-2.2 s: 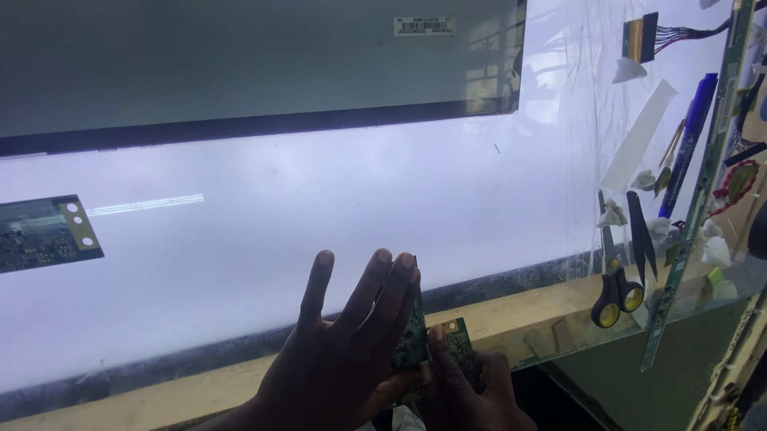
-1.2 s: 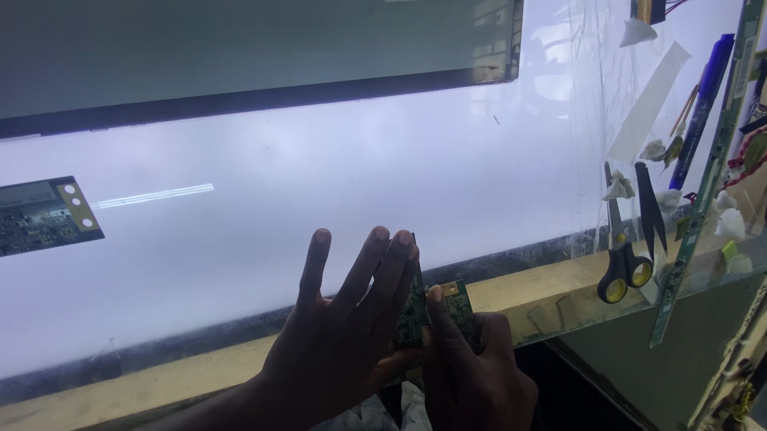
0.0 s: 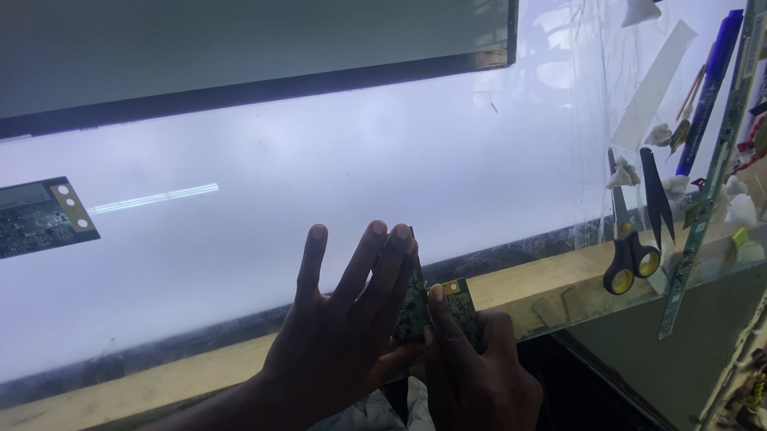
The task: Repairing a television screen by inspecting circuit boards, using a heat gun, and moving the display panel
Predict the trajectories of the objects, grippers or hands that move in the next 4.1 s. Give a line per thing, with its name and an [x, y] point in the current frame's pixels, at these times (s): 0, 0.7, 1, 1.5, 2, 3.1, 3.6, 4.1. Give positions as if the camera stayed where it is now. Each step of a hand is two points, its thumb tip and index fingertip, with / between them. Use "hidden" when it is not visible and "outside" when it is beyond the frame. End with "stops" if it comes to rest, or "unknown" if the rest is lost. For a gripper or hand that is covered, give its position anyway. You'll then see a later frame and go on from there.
narrow green circuit board: [465, 323] [462, 323] [464, 323] [462, 321] [469, 350] stops
right hand: [434, 338]/[435, 290] [432, 340]/[434, 290] [434, 338]/[435, 290] [431, 333]/[434, 286] [443, 375]/[455, 327] [445, 379]/[434, 333] [439, 374]/[434, 331] [449, 382]/[433, 329]

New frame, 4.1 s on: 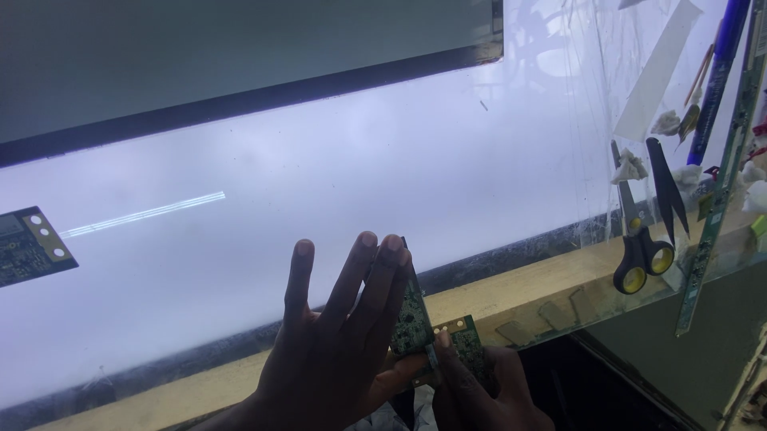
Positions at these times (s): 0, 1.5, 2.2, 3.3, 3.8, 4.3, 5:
narrow green circuit board: [473, 358] [472, 352] [471, 350] [463, 337] [461, 337] [466, 351] [460, 365]
right hand: [456, 392]/[437, 339] [448, 366]/[436, 320] [432, 364]/[440, 319] [429, 350]/[430, 309] [422, 354]/[428, 309] [432, 364]/[429, 320] [435, 407]/[429, 338]

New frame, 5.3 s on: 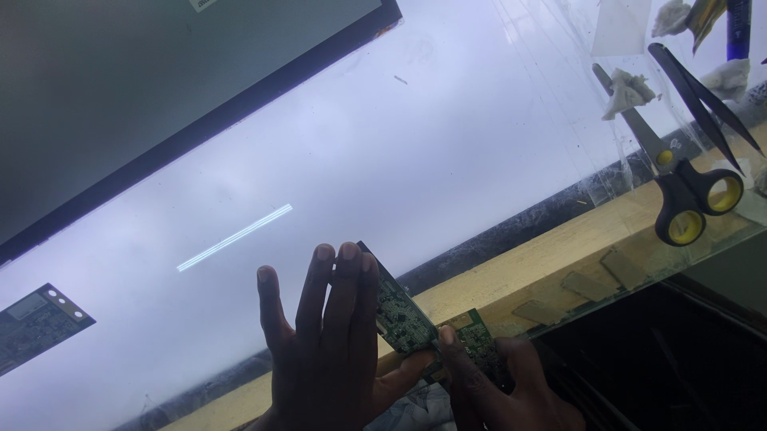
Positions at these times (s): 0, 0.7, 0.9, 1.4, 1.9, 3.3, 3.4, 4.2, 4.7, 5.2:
narrow green circuit board: [398, 314] [396, 314] [394, 313] [388, 313] [389, 313] [384, 313] stops
narrow green circuit board: [488, 354] [492, 355] [494, 353] [497, 353] [494, 349] [486, 344] [477, 339] [466, 329] stops
left hand: [440, 350]/[368, 259] [441, 351]/[368, 260] [440, 345]/[365, 258] [434, 346]/[363, 256] [435, 338]/[361, 258] [432, 338]/[357, 255] [426, 342]/[359, 253] stops
right hand: [468, 396]/[448, 331] [475, 397]/[450, 335] [466, 379]/[451, 329] [479, 392]/[457, 338] [467, 387]/[447, 329] [465, 372]/[435, 322] [460, 351]/[427, 316] [443, 334]/[415, 308] [444, 340]/[413, 306] [441, 340]/[417, 304]

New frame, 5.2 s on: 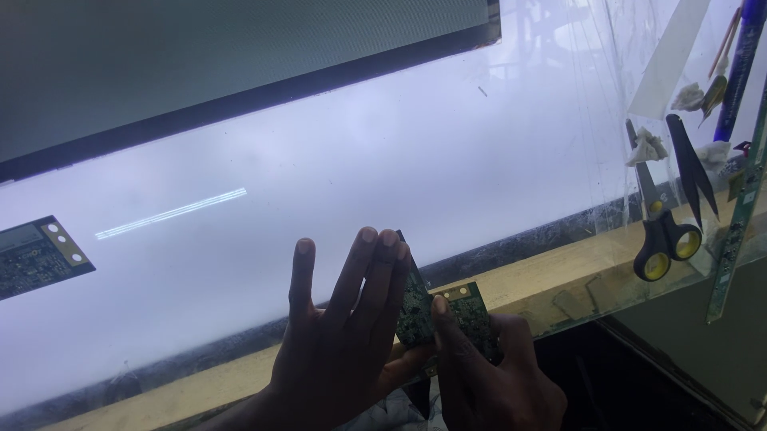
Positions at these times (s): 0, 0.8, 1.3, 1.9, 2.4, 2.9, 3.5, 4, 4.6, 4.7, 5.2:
narrow green circuit board: [412, 306] [412, 306] [414, 305] [416, 307] [413, 314] [410, 311] [420, 321] [415, 303] [417, 303] [416, 299] [413, 294]
narrow green circuit board: [479, 328] [477, 324] [479, 333] [521, 268] [536, 263] stops
small crumpled white tissue wad: [646, 147] [646, 147] [646, 147] [646, 147] [646, 147] [646, 147] [709, 130] outside outside outside outside
left hand: [447, 341]/[403, 247] [445, 338]/[404, 249] [445, 342]/[406, 246] [445, 350]/[403, 245] [433, 352]/[396, 244] [392, 284]/[396, 238] [449, 349]/[404, 244] [405, 294]/[401, 237] [419, 309]/[403, 235] [420, 311]/[402, 235] [398, 266]/[401, 229]
right hand: [447, 340]/[436, 303] [451, 331]/[435, 300] [452, 344]/[433, 311] [494, 255]/[542, 210] [636, 297]/[634, 290] [715, 283]/[717, 275] [766, 149]/[755, 144] outside outside outside outside

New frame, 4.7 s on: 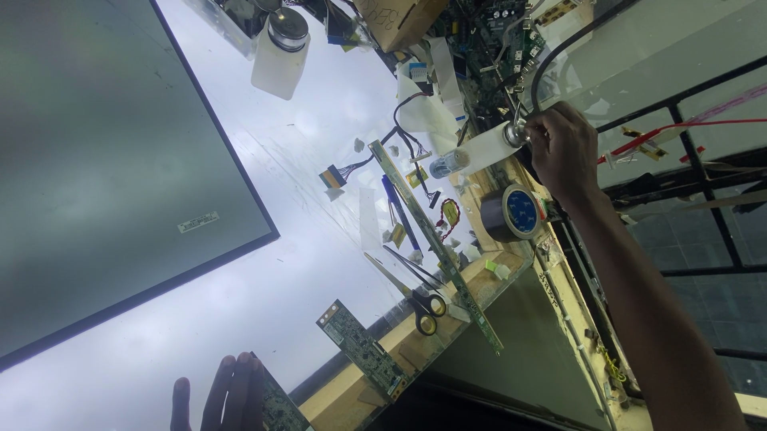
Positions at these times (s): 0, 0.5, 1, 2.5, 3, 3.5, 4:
small crumpled white tissue wad: [521, 127] [518, 128] [518, 128] [296, 397] [305, 418] [295, 391] [311, 416]
left hand: [283, 413]/[255, 357] [263, 387]/[256, 356] [293, 411]/[254, 354] outside/[263, 365] outside/[262, 363] outside/[265, 364] outside/[268, 362]
right hand: [532, 128]/[531, 130] [519, 129]/[521, 125] [524, 129]/[521, 127] [282, 397]/[285, 404] [289, 423]/[293, 421] [288, 387]/[289, 400] [303, 413]/[305, 420]

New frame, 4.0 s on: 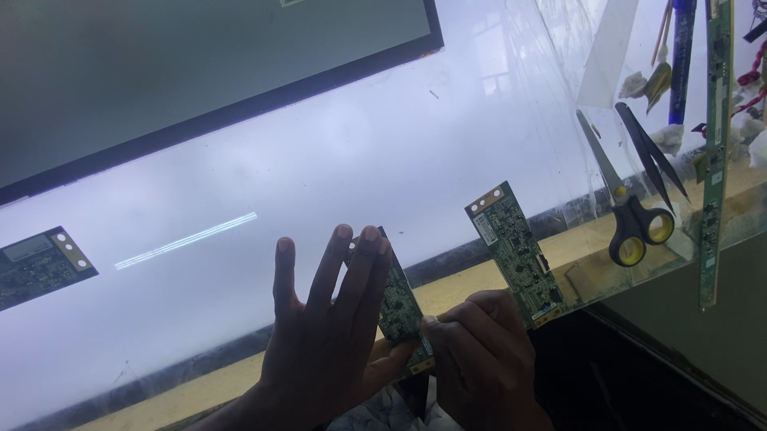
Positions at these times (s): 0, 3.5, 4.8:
narrow green circuit board: [397, 304] hidden outside
left hand: [419, 334]/[384, 242] outside outside
right hand: [426, 330]/[424, 332] [239, 378]/[220, 339] outside

